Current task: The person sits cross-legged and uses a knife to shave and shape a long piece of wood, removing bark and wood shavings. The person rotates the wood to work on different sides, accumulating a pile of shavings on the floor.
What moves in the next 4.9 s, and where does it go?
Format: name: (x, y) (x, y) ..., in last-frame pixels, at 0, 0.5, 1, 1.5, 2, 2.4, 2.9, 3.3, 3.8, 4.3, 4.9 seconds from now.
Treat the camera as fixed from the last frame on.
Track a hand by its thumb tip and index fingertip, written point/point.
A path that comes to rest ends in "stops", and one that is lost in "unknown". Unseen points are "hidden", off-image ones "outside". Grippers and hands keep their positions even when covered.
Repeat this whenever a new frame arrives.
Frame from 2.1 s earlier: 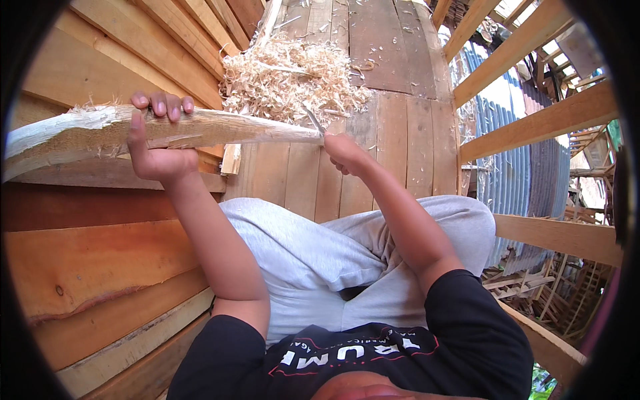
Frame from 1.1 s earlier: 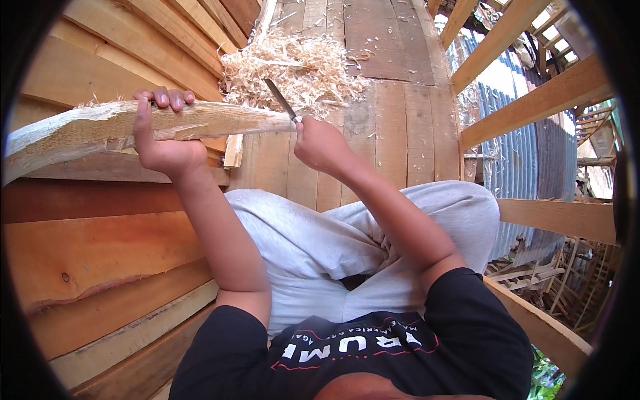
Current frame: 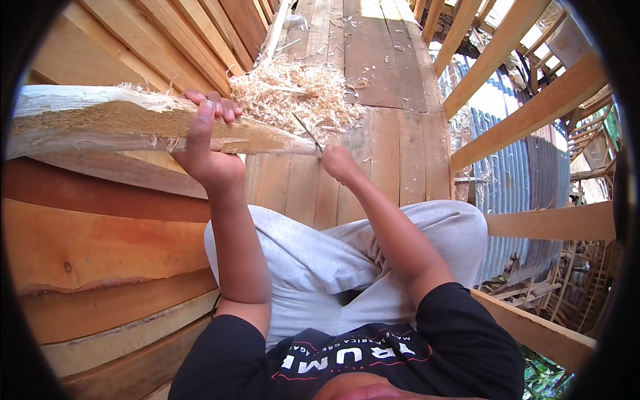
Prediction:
long tapered piece of wood: (172, 124) (176, 124) (172, 125) (171, 125) (170, 123) (178, 97) (186, 59) (184, 55) (213, 22) (196, 42) (205, 39)
carving knife: (311, 136) (298, 126) (306, 131) (316, 140) (315, 149) (314, 146) (287, 124) (290, 122) (335, 126) (319, 133) (299, 109)
left hand: (208, 107)/(200, 99) (223, 114)/(216, 103) (206, 109)/(199, 97) (208, 108)/(203, 97) (212, 114)/(205, 101) (209, 96)/(209, 81) (220, 61)/(221, 53) (226, 55)/(225, 47) (271, 35)/(264, 26) (244, 47)/(239, 40) (257, 45)/(248, 38)
right hand: (329, 148)/(327, 162) (321, 145)/(321, 157) (324, 146)/(324, 160) (332, 149)/(331, 169) (325, 145)/(327, 160) (322, 145)/(317, 165) (299, 136)/(296, 146) (308, 137)/(302, 145) (342, 141)/(340, 154) (327, 150)/(324, 166) (311, 126)/(313, 147)

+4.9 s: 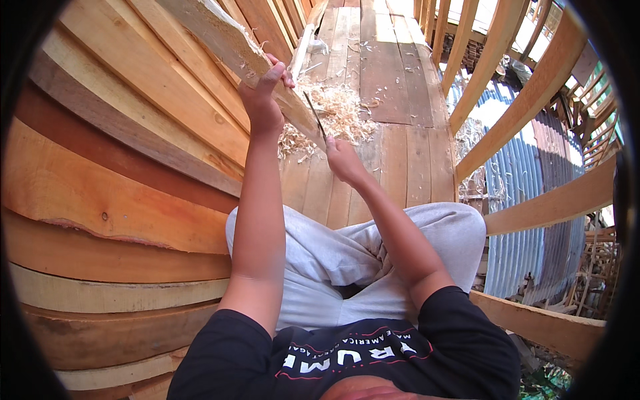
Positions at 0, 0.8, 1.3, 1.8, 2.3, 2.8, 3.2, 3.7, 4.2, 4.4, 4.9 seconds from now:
long tapered piece of wood: (243, 58) (236, 59) (207, 110) (193, 138) (197, 135) (197, 137) (196, 135) (197, 135) (197, 133) (197, 139) (217, 141)
carving knife: (317, 120) (321, 142) (325, 150) (319, 157) (328, 145) (308, 156) (336, 157) (335, 159) (334, 148) (340, 161) (338, 161)
left hand: (280, 65)/(275, 60) (274, 69)/(269, 63) (232, 108)/(231, 100) (210, 131)/(210, 125) (211, 130)/(212, 123) (211, 132)/(211, 126) (211, 127)/(211, 121) (214, 127)/(214, 122) (214, 122)/(212, 116) (210, 133)/(209, 126) (207, 127)/(207, 123)
right hand: (327, 135)/(328, 153) (324, 148)/(325, 160) (333, 156)/(332, 166) (325, 159)/(332, 171) (335, 157)/(340, 173) (322, 160)/(330, 172) (338, 161)/(345, 173) (337, 160)/(344, 173) (343, 160)/(351, 176) (347, 170)/(358, 184) (343, 167)/(353, 179)

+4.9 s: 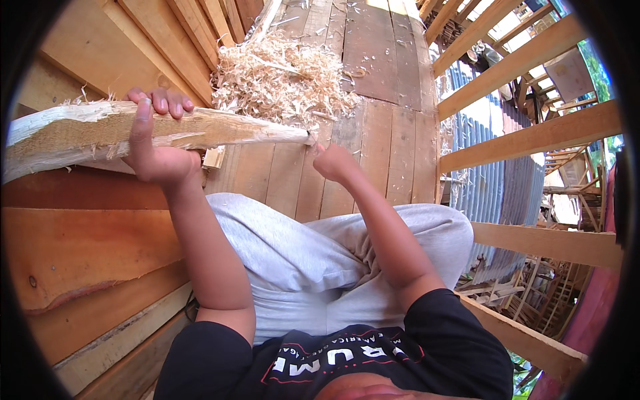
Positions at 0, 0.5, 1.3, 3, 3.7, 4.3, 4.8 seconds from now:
long tapered piece of wood: (160, 128) (127, 127) (131, 124) (132, 125) (136, 120) (112, 159) (93, 204)
carving knife: (312, 138) (309, 134) (312, 134) (316, 135) (318, 138) (312, 134) (327, 136)
left hand: (143, 108)/(144, 98) (148, 108)/(147, 98) (163, 112)/(161, 95) (169, 106)/(163, 96) (167, 100)/(159, 90) (137, 143)/(134, 118) (117, 202)/(102, 158)
right hand: (318, 146)/(327, 160) (316, 143)/(322, 155) (315, 141)/(321, 150) (321, 144)/(328, 153) (322, 140)/(330, 148) (322, 143)/(329, 152) (335, 146)/(341, 158)

